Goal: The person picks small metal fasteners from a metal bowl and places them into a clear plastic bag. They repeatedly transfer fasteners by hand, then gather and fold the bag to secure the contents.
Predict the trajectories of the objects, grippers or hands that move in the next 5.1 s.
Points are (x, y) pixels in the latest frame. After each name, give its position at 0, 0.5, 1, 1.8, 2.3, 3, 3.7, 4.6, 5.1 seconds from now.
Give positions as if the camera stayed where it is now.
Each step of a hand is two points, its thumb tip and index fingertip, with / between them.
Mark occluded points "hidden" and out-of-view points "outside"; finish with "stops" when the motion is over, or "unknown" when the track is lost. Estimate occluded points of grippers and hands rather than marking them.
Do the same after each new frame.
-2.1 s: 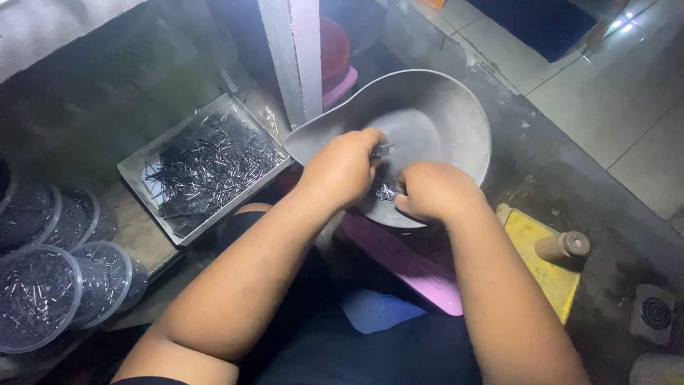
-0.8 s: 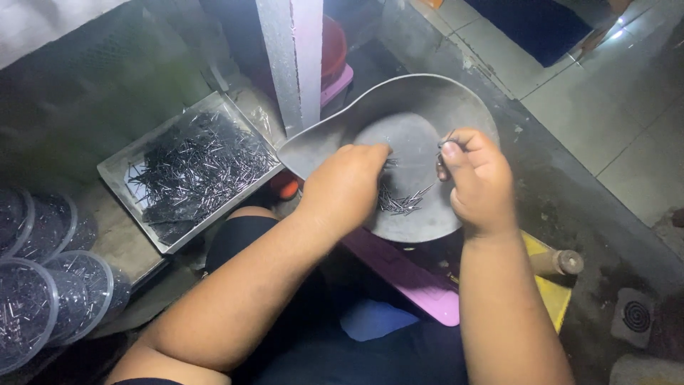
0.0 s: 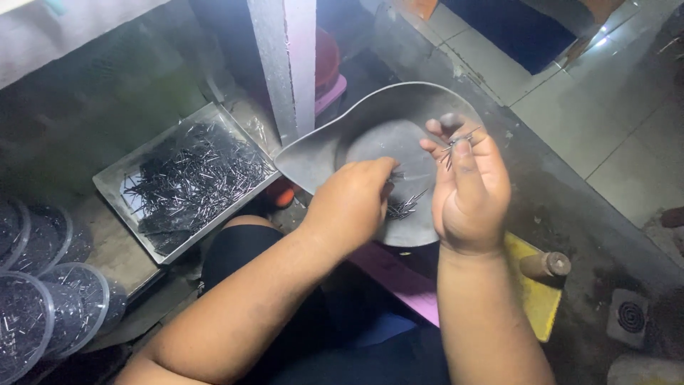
small clear plastic bag: (394, 179) (409, 191) (407, 190) (389, 177) (370, 169) (374, 172) (388, 172) (395, 181) (393, 176)
pinch of small metal nails: hidden hidden hidden hidden hidden (415, 180) (456, 151) (445, 156) (442, 152)
left hand: (382, 188)/(388, 177) (403, 197)/(407, 180) (404, 199)/(409, 178) (387, 187)/(395, 164) (372, 175)/(380, 155) (374, 178)/(378, 153) (382, 186)/(388, 164) (396, 193)/(394, 164) (394, 187)/(399, 155)
right hand: (459, 142)/(452, 139) (463, 147)/(456, 143) (453, 161)/(449, 161) (435, 163)/(441, 147) (387, 210)/(393, 205) (408, 175)/(406, 173) (467, 138)/(455, 151) (449, 152)/(444, 159) (447, 152)/(447, 148)

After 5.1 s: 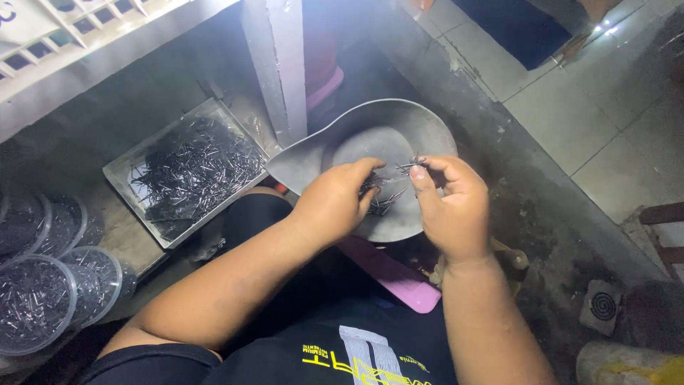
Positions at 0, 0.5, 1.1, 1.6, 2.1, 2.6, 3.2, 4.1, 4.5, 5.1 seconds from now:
small clear plastic bag: (372, 182) (380, 184) (379, 182) (387, 179) (394, 176) (385, 180) (382, 184) (381, 179) (375, 169) (375, 189)
pinch of small metal nails: (411, 165) (416, 175) (400, 183) hidden hidden hidden hidden hidden hidden hidden
left hand: (372, 191)/(378, 163) (376, 193)/(386, 163) (376, 187)/(382, 173) (380, 185)/(384, 171) (383, 180)/(385, 168) (385, 186)/(387, 167) (384, 189)/(381, 175) (384, 191)/(378, 151) (379, 179)/(380, 164) (374, 196)/(382, 173)
right hand: (416, 165)/(417, 161) (409, 169)/(411, 158) (391, 189)/(395, 171) (389, 191)/(393, 172) (394, 185)/(395, 174) (389, 202)/(401, 156) (379, 201)/(377, 185) (380, 195)/(376, 180) (401, 187)/(422, 154) (397, 182)/(409, 182)

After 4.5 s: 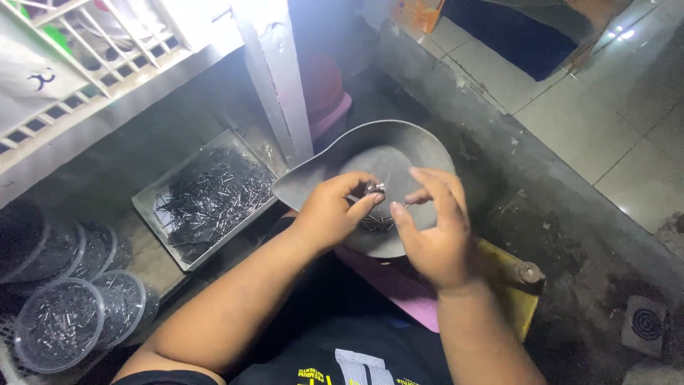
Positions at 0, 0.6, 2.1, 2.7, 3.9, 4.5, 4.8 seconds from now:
small clear plastic bag: (374, 187) (377, 206) (345, 192) (358, 191) (365, 198) stops
pinch of small metal nails: hidden hidden (401, 190) (402, 172) (392, 192) (390, 182) (394, 175)
left hand: (379, 197)/(380, 182) (376, 213)/(383, 191) (345, 200)/(350, 178) (355, 202)/(361, 184) stops
right hand: (397, 203)/(414, 170) (392, 198)/(403, 197) (402, 192)/(403, 187) (410, 182)/(425, 181) (402, 200)/(412, 203) (389, 183)/(391, 180) (399, 179)/(394, 174)

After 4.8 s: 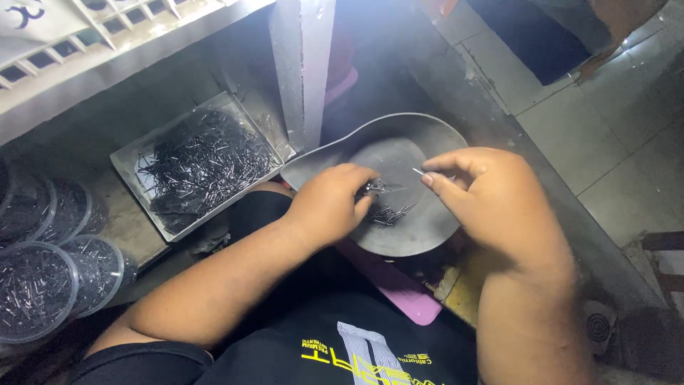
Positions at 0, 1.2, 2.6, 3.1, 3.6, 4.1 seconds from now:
small clear plastic bag: (372, 188) (396, 191) (409, 187) (423, 194) (421, 193) (417, 206)
left hand: (370, 197)/(377, 179) (388, 196)/(388, 184) (410, 204)/(422, 172) (421, 202)/(414, 164) (418, 210)/(424, 166) (418, 199)/(430, 191)
right hand: (427, 179)/(420, 172) (411, 198)/(411, 179) (407, 211)/(430, 175) (413, 210)/(444, 197) (405, 209)/(417, 197) (399, 214)/(411, 197)

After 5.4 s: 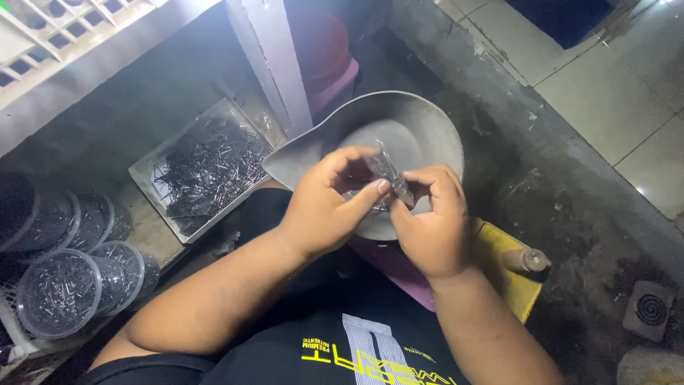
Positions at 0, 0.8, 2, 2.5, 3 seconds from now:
small clear plastic bag: (391, 176) (383, 179) (383, 179) (385, 177) (384, 190)
left hand: (383, 183)/(375, 153) (377, 183)/(375, 167) (367, 185)/(368, 183) (369, 193)/(381, 172) (373, 190)/(379, 186)
right hand: (386, 183)/(405, 179) (383, 193)/(391, 170) (381, 190)/(394, 185) (381, 196)/(392, 175) (378, 206)/(390, 179)

